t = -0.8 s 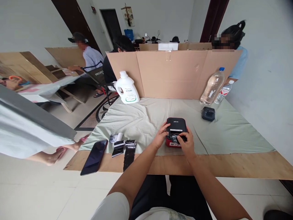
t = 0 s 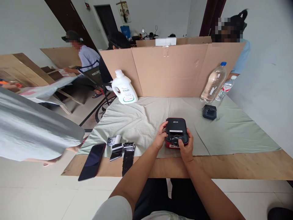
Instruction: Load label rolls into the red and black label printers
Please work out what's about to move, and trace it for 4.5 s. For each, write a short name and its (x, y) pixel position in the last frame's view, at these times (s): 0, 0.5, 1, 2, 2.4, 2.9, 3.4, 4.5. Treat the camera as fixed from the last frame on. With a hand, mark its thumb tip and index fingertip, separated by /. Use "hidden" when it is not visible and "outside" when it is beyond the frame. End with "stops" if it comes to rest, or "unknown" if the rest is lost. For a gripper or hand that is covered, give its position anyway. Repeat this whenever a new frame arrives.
black label roll: hidden hidden (176, 129) (125, 135) stops
black label roll: (117, 149) (117, 149) (117, 149) (117, 149) (117, 149) (115, 152) (145, 147) (174, 128)
left hand: (166, 135)/(168, 122) (170, 125)/(167, 114) (179, 128)/(177, 127) (131, 134)/(131, 130) (123, 136)/(124, 129) (113, 155)/(118, 149) (147, 148)/(149, 141) (176, 130)/(175, 126)
right hand: (180, 139)/(187, 130) (186, 141)/(186, 131) (189, 138)/(186, 130) (189, 138)/(186, 130) (189, 138)/(186, 130) (188, 138)/(186, 131) (185, 139)/(186, 131) (183, 137)/(182, 133)

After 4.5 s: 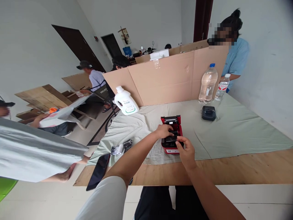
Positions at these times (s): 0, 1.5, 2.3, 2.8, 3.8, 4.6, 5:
red and black label printer: (172, 136) (172, 138) (173, 135) (173, 138) (140, 120) stops
small black label printer: (209, 113) (209, 113) (209, 113) (209, 113) (209, 113) (213, 121) (201, 132)
left hand: (174, 135)/(173, 131) (167, 127)/(169, 121) (172, 154)/(173, 139) (170, 151)/(168, 135) (137, 128)/(133, 119) (186, 167)/(189, 155) (185, 176)/(190, 164)
right hand: (178, 142)/(178, 138) (175, 153)/(170, 147) (174, 147)/(172, 136) (175, 149)/(179, 136) (144, 129)/(146, 120) (209, 125)/(221, 117) (197, 139)/(210, 127)

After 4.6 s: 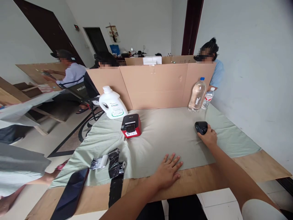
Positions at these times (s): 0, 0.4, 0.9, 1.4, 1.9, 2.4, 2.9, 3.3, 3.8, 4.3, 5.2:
small black label printer: (201, 128) (192, 139) (166, 143) (166, 145) (166, 145) (166, 145) (166, 145) (165, 144) stops
left hand: (180, 176)/(183, 162) (181, 186)/(185, 172) (160, 150)/(161, 145) (160, 147)/(160, 141) (159, 144)/(159, 143) (159, 145)/(159, 144) (160, 145)/(159, 145) (157, 143)/(158, 141) (161, 139)/(162, 135) (168, 142)/(166, 140) (164, 140)/(164, 136)
right hand: (198, 132)/(208, 124) (190, 146)/(201, 134) (163, 151)/(170, 141) (167, 157)/(166, 147) (167, 157)/(166, 146) (167, 157)/(166, 147) (165, 157)/(167, 143) (163, 153)/(167, 135) (168, 154)/(171, 139) (168, 153)/(170, 141) (169, 151)/(172, 141)

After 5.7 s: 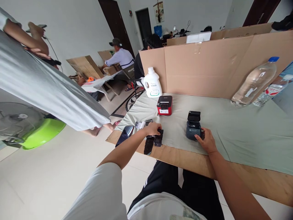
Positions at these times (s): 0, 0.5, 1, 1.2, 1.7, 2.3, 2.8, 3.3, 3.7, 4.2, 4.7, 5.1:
white label roll: (140, 125) (140, 125) (141, 123) (142, 124) (166, 123) (197, 122) (197, 123) (196, 124) (195, 124) hidden hidden hidden
left hand: (159, 134)/(160, 131) (152, 134)/(156, 130) (143, 125)/(144, 121) (144, 126)/(142, 122) (165, 122)/(169, 121) (193, 125)/(198, 122) (193, 124)/(194, 122) (193, 125)/(194, 125) (190, 114)/(191, 111) (192, 128)/(194, 123) (191, 135)/(193, 126) (191, 135)/(193, 126)
right hand: (196, 135)/(200, 128) (196, 135)/(200, 128) (196, 135)/(200, 128) (196, 135)/(200, 128) (198, 133)/(201, 128) (198, 134)/(197, 130) (198, 133)/(195, 130) (197, 133)/(195, 130) (195, 134)/(195, 130) (194, 135)/(194, 130) (190, 136)/(197, 126) (191, 136)/(197, 127)

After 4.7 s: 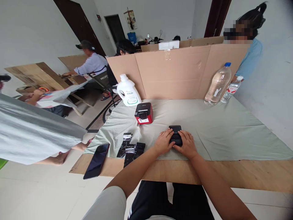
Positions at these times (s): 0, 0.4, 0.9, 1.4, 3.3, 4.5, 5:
red and black label printer: (144, 114) (144, 114) (144, 114) (144, 114) (180, 136) stops
small black label printer: (176, 135) (175, 135) (174, 131) (213, 114) (215, 116) stops
left hand: (174, 142)/(175, 132) (174, 142)/(174, 132) (168, 137)/(168, 131) (176, 146)/(177, 137) (170, 141)/(169, 133) (170, 139)/(173, 127) (174, 127)/(173, 117)
right hand: (173, 144)/(178, 132) (174, 143)/(178, 132) (172, 137)/(182, 124) (207, 117)/(221, 111) unknown

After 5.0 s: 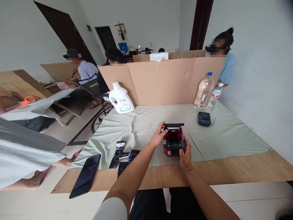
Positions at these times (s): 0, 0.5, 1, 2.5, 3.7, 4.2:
black label roll: (174, 140) (174, 140) (174, 137) (107, 154) (112, 152) (112, 152)
black label roll with long tail: (125, 158) (125, 158) (125, 158) (125, 158) (174, 137) (172, 138)
left hand: (167, 131)/(166, 122) (171, 132)/(171, 132) (174, 138)/(174, 136) (112, 147)/(117, 141) (173, 140)/(176, 135) (173, 140)/(174, 137)
right hand: (181, 149)/(186, 138) (184, 148)/(185, 138) (184, 148)/(185, 138) (184, 148)/(185, 138) (175, 153)/(176, 145) (177, 151)/(174, 147)

